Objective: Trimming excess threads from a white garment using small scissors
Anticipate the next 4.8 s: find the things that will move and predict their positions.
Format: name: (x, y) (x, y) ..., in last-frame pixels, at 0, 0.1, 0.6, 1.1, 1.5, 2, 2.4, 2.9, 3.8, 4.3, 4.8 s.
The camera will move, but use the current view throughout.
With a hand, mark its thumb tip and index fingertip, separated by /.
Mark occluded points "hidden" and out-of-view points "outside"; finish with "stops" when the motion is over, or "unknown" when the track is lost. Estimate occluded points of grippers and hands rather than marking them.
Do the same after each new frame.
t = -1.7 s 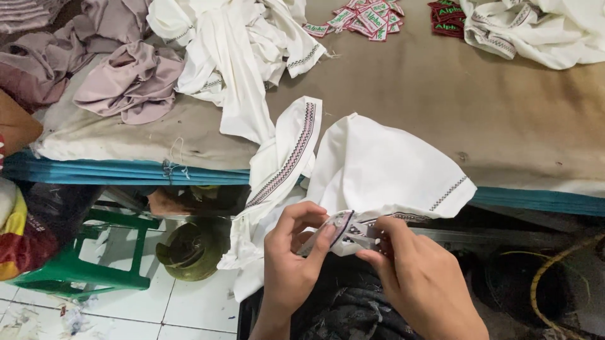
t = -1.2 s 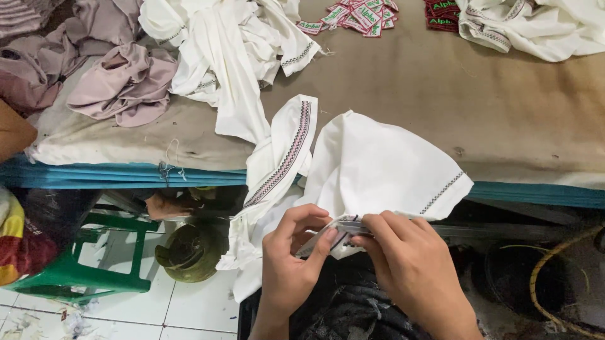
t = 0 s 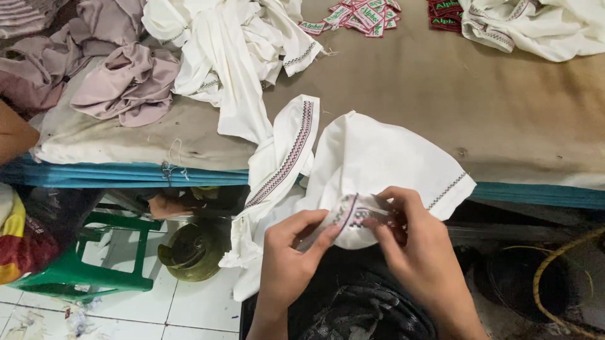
small thread snips: (386, 216) (376, 217) (359, 221) (355, 224) (360, 218) (379, 218) (364, 233) (360, 235) (356, 236) (356, 229) (352, 236)
left hand: (338, 229)/(335, 222) (334, 226)/(330, 216) (338, 229)/(334, 216) (336, 229)/(335, 223) (334, 228)/(333, 218) (321, 234)/(322, 227) (319, 232)/(311, 208) (319, 230)/(312, 211) (326, 229)/(331, 219) (333, 230)/(339, 222) (329, 224)/(329, 229)
right hand: (369, 224)/(380, 204) (367, 233)/(376, 211) (358, 231)/(363, 218) (354, 234)/(358, 216) (358, 234)/(362, 212) (363, 231)/(369, 217) (352, 242)/(359, 229) (351, 247)/(359, 231) (345, 242)/(359, 230) (348, 238)/(361, 226) (347, 243)/(359, 227)

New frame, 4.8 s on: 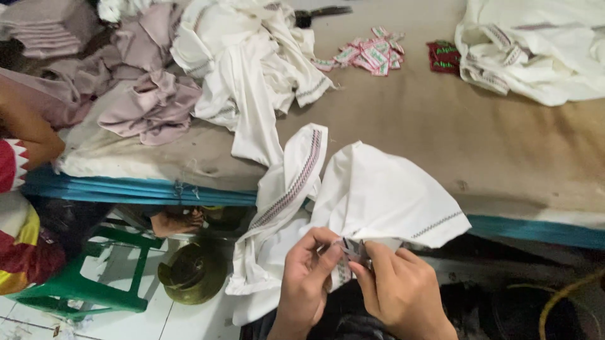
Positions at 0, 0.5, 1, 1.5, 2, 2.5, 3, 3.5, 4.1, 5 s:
small thread snips: (360, 256) (392, 249) (388, 227) (400, 255) (410, 260) (397, 258) (381, 247) (377, 244) (379, 247) (385, 264)
left hand: (339, 243)/(339, 248) (341, 244)/(345, 243) (349, 242)/(352, 240) (345, 239)/(350, 238) (354, 245)/(359, 243) (348, 240)/(356, 238) (349, 241)/(358, 240) (349, 243)/(360, 240) (345, 243)/(352, 229) (347, 241)/(353, 227)
right hand: (356, 263)/(366, 247) (373, 253)/(381, 223) (364, 227)/(368, 237) (382, 259)/(384, 244) (372, 251)/(372, 251) (376, 270)/(385, 246) (381, 256)/(386, 251) (380, 252)/(381, 251) (378, 251)/(387, 249) (359, 245)/(367, 233)

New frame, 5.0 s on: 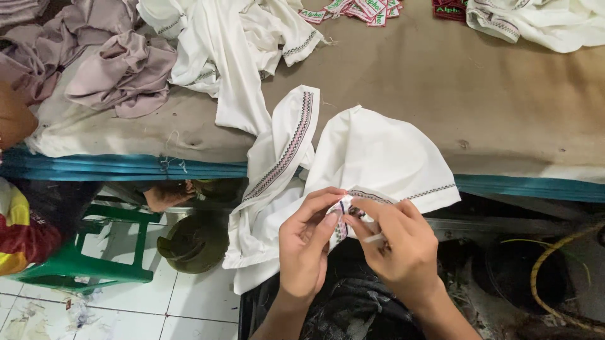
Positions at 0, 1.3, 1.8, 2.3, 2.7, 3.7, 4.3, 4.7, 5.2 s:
small thread snips: (376, 238) (367, 256) (388, 221) (368, 212) (376, 210) (372, 210) (372, 212) (399, 229) (397, 255)
left hand: (336, 214)/(343, 199) (324, 202)/(333, 182) (328, 210)/(339, 187) (337, 217)/(350, 197) (339, 219)/(354, 200) (343, 220)/(355, 206) (340, 222)/(352, 210) (338, 225)/(352, 217) (342, 220)/(343, 222)
right hand: (349, 218)/(358, 205) (344, 236)/(342, 226) (360, 230)/(377, 204) (368, 216)/(372, 208) (373, 215)/(374, 211) (372, 223)/(371, 216) (376, 214)/(375, 213) (368, 226)/(359, 216) (370, 224)/(374, 232)

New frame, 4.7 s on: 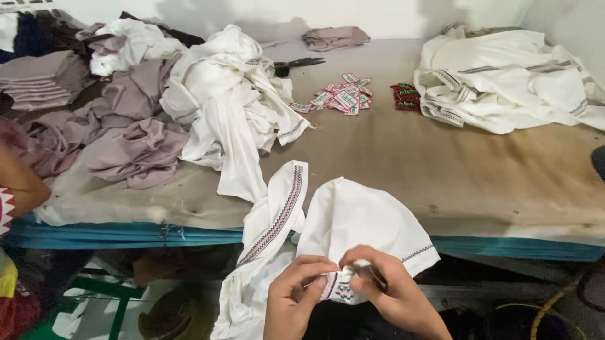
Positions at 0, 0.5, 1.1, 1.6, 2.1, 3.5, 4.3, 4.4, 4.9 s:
small thread snips: (376, 279) (376, 302) (367, 284) (345, 278) (360, 283) (376, 288) (379, 277) (387, 271) (372, 310)
left hand: (325, 277)/(337, 270) (328, 271)/(328, 271) (327, 278)/(329, 280) (325, 284)/(330, 284) (325, 285)/(330, 286) (330, 283)/(331, 290) (314, 266)/(320, 276) (302, 269)/(307, 271) (297, 283)/(296, 295)
right hand: (350, 277)/(343, 269) (352, 275)/(355, 282) (356, 291)/(363, 278) (347, 287)/(350, 276) (354, 291)/(354, 279) (351, 287)/(351, 271) (353, 284)/(357, 279) (359, 277)/(367, 277) (359, 275)/(358, 275)

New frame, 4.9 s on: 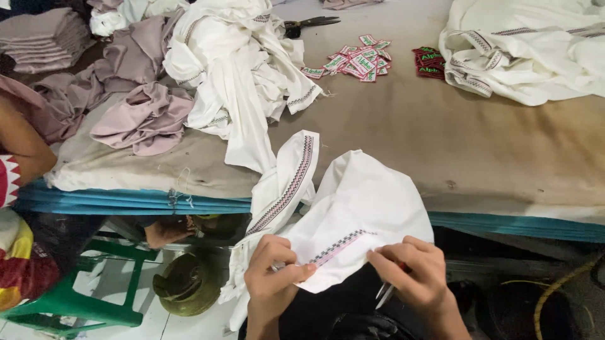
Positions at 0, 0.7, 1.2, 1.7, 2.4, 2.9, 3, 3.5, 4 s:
white shirt with zigzag embroidered trim: (329, 223) (319, 226) (313, 227) (353, 230) (328, 226) (319, 218) (321, 216) (332, 212) (335, 212)
small thread snips: (389, 288) (403, 270) (440, 241) (426, 242) (408, 243) (380, 239) (379, 237) (385, 247) (371, 252)
left hand: (310, 258)/(309, 270) (312, 240)/(306, 252) (307, 235)/(314, 225) (270, 217)/(275, 211) (325, 216)/(304, 204) (332, 232)/(331, 222) (334, 232)/(335, 223) (334, 233)/(341, 226) (336, 228)/(343, 229)
right hand: (375, 252)/(374, 252) (357, 272)/(359, 266) (416, 218)/(412, 220) (554, 200)/(550, 202) (383, 239)/(384, 237) (348, 244)/(347, 235) (347, 241)/(345, 231) (355, 246)/(346, 227) (357, 227)/(356, 224)

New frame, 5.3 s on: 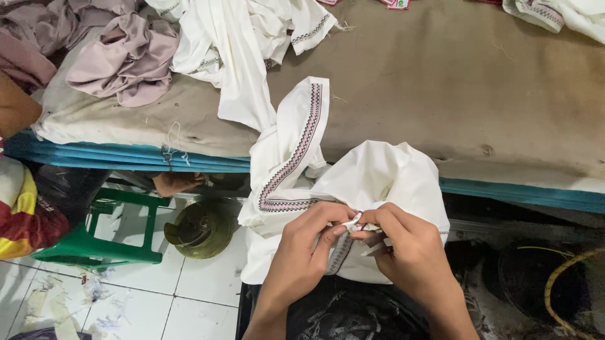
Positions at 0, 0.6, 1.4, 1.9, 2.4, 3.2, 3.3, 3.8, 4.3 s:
white shirt with zigzag embroidered trim: (337, 196) (328, 199) (333, 201) (328, 200) stops
small thread snips: (378, 246) (373, 242) (366, 248) (353, 237) (375, 216) (387, 224) (393, 223) (390, 235) (419, 184)
left hand: (340, 224)/(352, 222) (343, 232)/(350, 224) (343, 220)/(357, 209) (339, 209)/(350, 203) (336, 206)/(346, 199) (333, 217)/(337, 213) (330, 220)/(336, 215) (337, 224)/(324, 237) (328, 219)/(324, 212)
right hand: (375, 231)/(363, 221) (373, 218)/(359, 214) (363, 216)/(359, 208) (360, 205)/(347, 201) (371, 207)/(359, 191) (358, 215)/(361, 222) (359, 219)/(352, 221) (358, 249)/(369, 259) (382, 190)/(378, 181)

